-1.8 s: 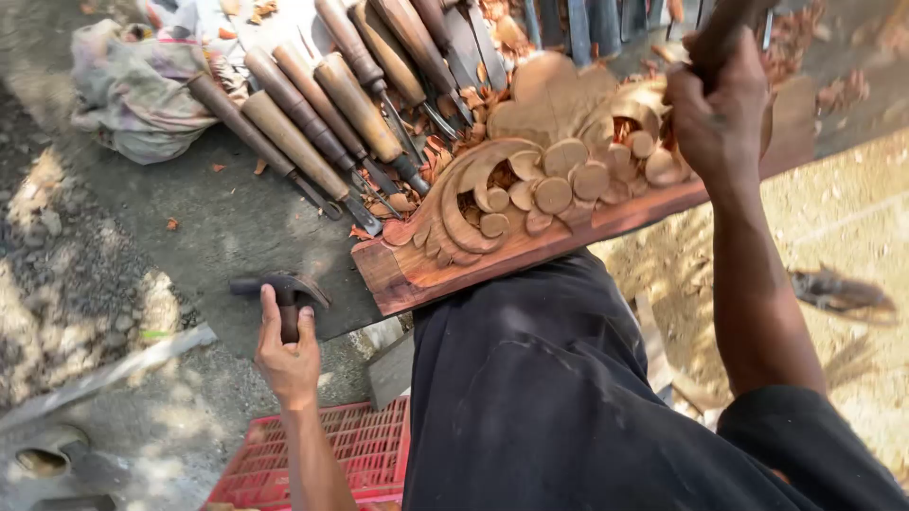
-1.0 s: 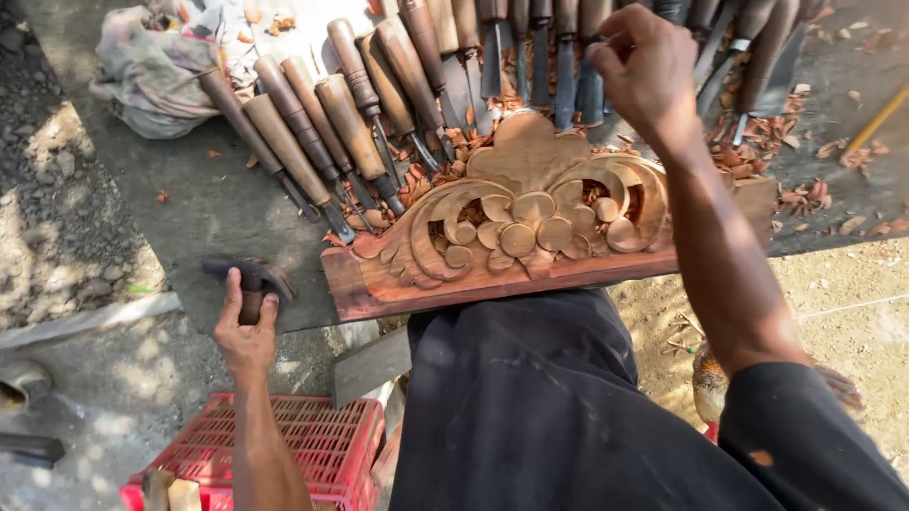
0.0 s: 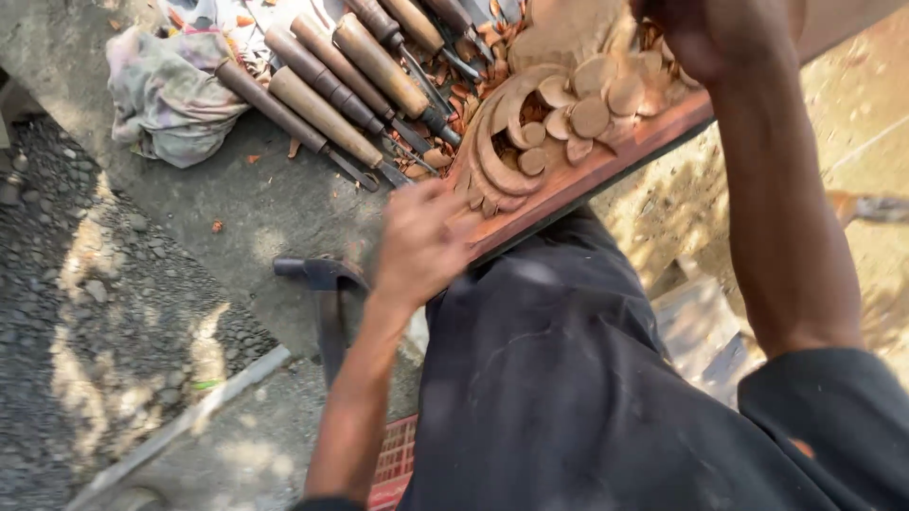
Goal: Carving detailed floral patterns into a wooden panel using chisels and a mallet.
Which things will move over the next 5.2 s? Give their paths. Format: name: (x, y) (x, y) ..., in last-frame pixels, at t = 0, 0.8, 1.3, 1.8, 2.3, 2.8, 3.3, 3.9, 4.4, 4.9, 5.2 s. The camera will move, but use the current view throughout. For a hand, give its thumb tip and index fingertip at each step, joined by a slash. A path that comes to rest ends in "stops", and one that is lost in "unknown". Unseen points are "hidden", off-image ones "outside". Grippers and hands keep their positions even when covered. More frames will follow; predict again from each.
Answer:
flat chisel with long brown handle: hidden (514, 211) (533, 194) (545, 183) (544, 180) (536, 166) (583, 193) (552, 162) (559, 156) (560, 154) (556, 171)
left hand: (466, 221)/(465, 201) (516, 240)/(505, 211) (536, 215)/(528, 194) (548, 200)/(539, 180) (548, 203)/(537, 186) (532, 169)/(527, 156) (588, 149)/(605, 134) (558, 173)/(551, 155) (565, 160)/(559, 144) (546, 156)/(549, 142) (555, 181)/(549, 174)

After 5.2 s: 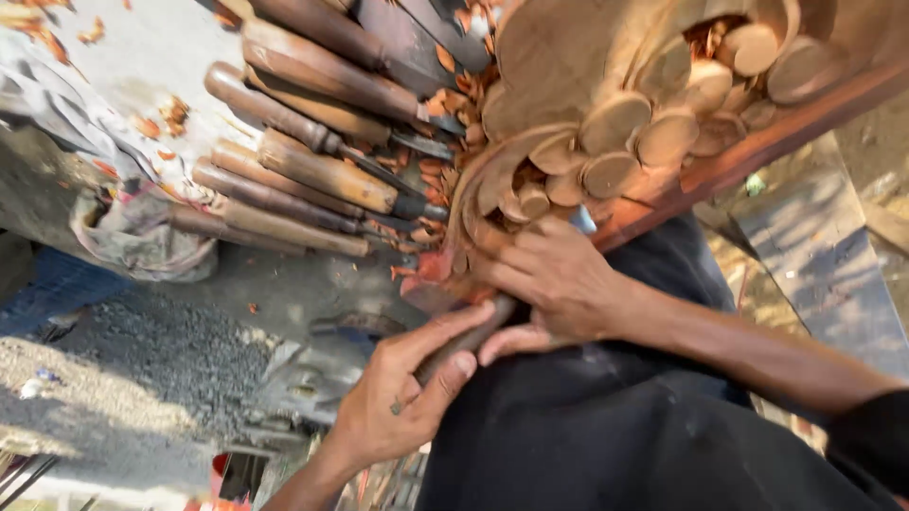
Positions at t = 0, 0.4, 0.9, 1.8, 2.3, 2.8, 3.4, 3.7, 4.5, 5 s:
flat chisel with long brown handle: (500, 309) (488, 304) (471, 294) (463, 337) (544, 392) (450, 349) (459, 328) (460, 328) (454, 364) (449, 324)
left hand: (475, 367)/(489, 316) (464, 338)/(471, 300) (446, 327)/(462, 295) (442, 382)/(458, 346) (454, 441)/(512, 389) (392, 456)/(449, 370) (392, 438)/(454, 356) (401, 440)/(458, 366) (383, 455)/(449, 386) (373, 420)/(438, 361)
right hand: (488, 368)/(508, 295) (475, 363)/(496, 292) (469, 350)/(493, 283) (471, 388)/(495, 326) (544, 420)/(562, 355) (444, 384)/(460, 315) (452, 382)/(462, 308) (457, 378)/(470, 305) (449, 415)/(470, 338) (448, 371)/(452, 300)

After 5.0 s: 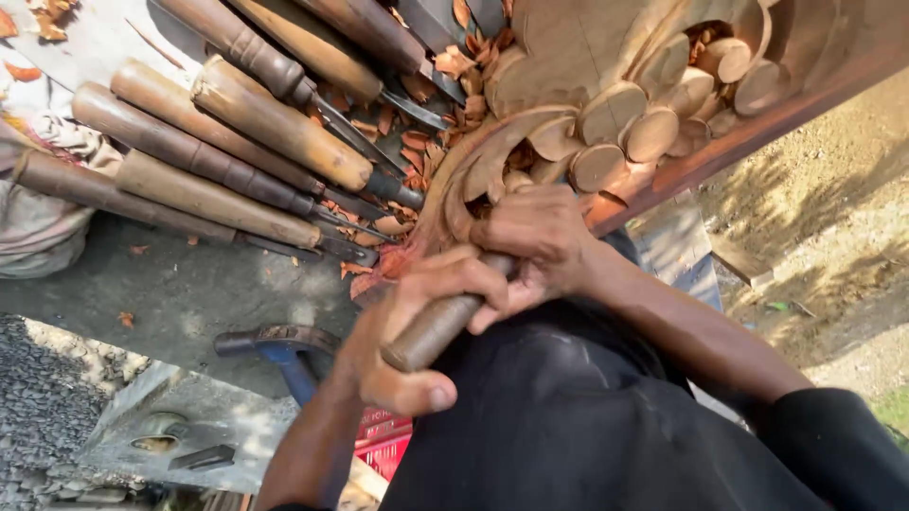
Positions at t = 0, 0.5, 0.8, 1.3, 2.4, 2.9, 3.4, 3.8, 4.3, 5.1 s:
flat chisel with long brown handle: (491, 267) (520, 316) (485, 272) (528, 369) (428, 508) outside (591, 489) (618, 344) (549, 158) (565, 170)
left hand: (441, 386)/(485, 309) (446, 446)/(509, 376) (444, 411)/(497, 315) (444, 474)/(514, 407) outside outside outside (676, 394)/(640, 331) (570, 189)/(596, 136) (631, 147)/(584, 103)
right hand: (471, 324)/(476, 243) (493, 364)/(507, 292) (468, 319)/(498, 254) (497, 386)/(520, 335) (564, 143)/(592, 123) outside (627, 438)/(604, 408) (664, 349)/(643, 323) outside (510, 108)/(489, 99)

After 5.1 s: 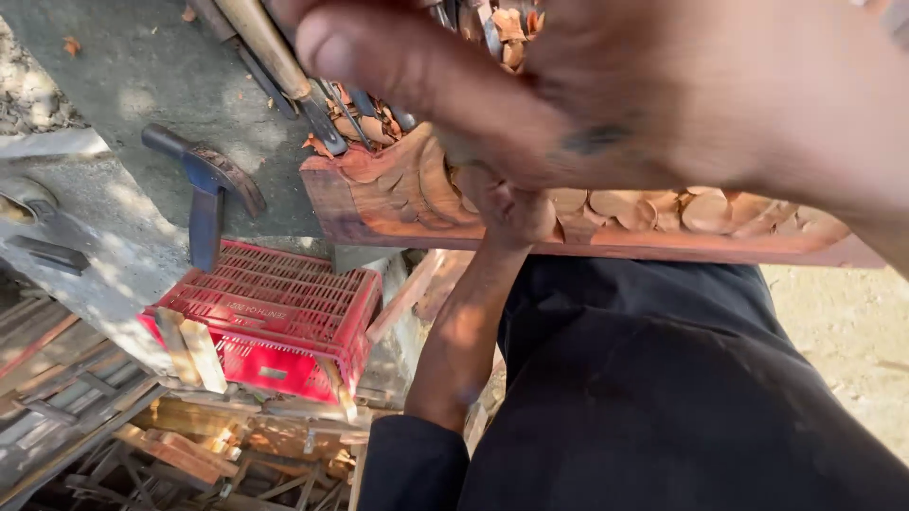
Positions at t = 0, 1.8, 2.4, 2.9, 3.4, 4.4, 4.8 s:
flat chisel with long brown handle: (476, 163) (512, 111) (563, 100) (454, 158) (454, 175) (455, 178) (460, 136)
left hand: (526, 178)/(524, 124) (525, 144)/(551, 128) (548, 115)/(555, 141) (441, 179)/(486, 137) (445, 197)/(475, 150) (446, 202)/(484, 158) (454, 154)/(496, 139)

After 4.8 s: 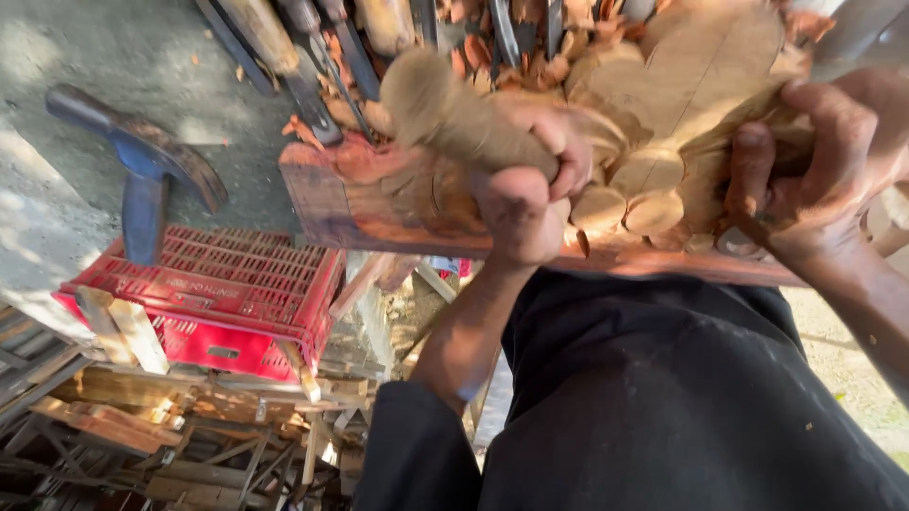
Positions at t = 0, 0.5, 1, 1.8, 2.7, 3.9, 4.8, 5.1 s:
flat chisel with long brown handle: (514, 152) (514, 166) (575, 128) (513, 134) (480, 199) (428, 197) (574, 251) (606, 255)
left hand: (518, 185)/(554, 151) (548, 198)/(558, 160) (584, 189)/(602, 155) (459, 167)/(533, 131) (456, 245)/(507, 172) (395, 229)/(470, 163) (628, 369)/(616, 219) (678, 363)/(641, 248)
right hand: (759, 142)/(808, 107) (768, 149)/(802, 112) (748, 142)/(789, 103) (764, 123)/(808, 83) (794, 107)/(841, 66) (785, 104)/(834, 69) (771, 69)/(827, 26) (773, 63)/(835, 17)

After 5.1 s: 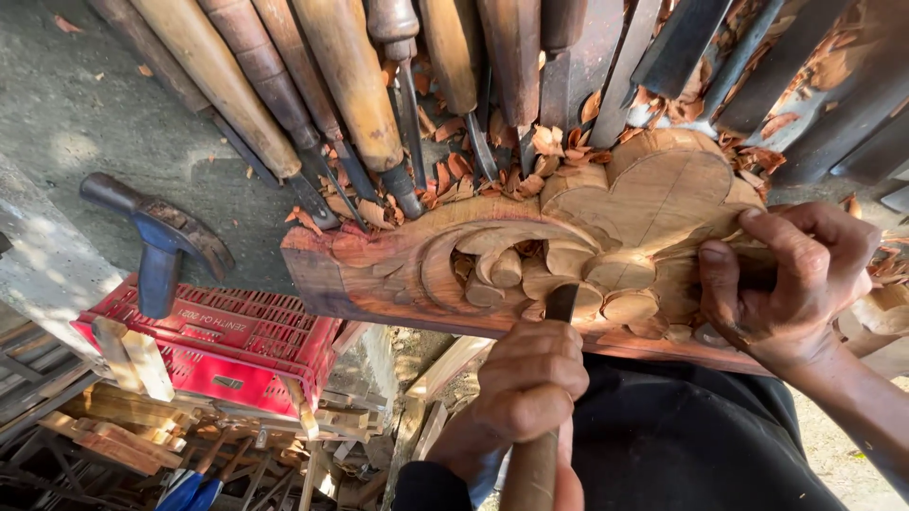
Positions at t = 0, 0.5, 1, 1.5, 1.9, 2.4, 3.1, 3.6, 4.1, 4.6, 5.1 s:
flat chisel with long brown handle: (540, 405) (552, 384) (553, 398) (489, 409) (468, 359) (401, 336) (144, 492) outside outside (143, 502) (319, 452)
left hand: (575, 508)/(567, 404) (581, 475)/(556, 404) (603, 443)/(581, 392) (501, 458)/(528, 403) (466, 425)/(509, 324) (345, 391)/(443, 313) outside/(204, 452) outside outside/(78, 462) outside/(231, 423) outside/(360, 486)
right hand: (715, 242)/(757, 226) (719, 245)/(762, 227) (730, 245)/(773, 231) (731, 235)/(776, 218) (760, 243)/(811, 225) (784, 244)/(835, 225) (505, 344)/(559, 307) (511, 321)/(568, 304) (510, 313)/(568, 296) (475, 339)/(512, 348) (339, 432)/(345, 401)

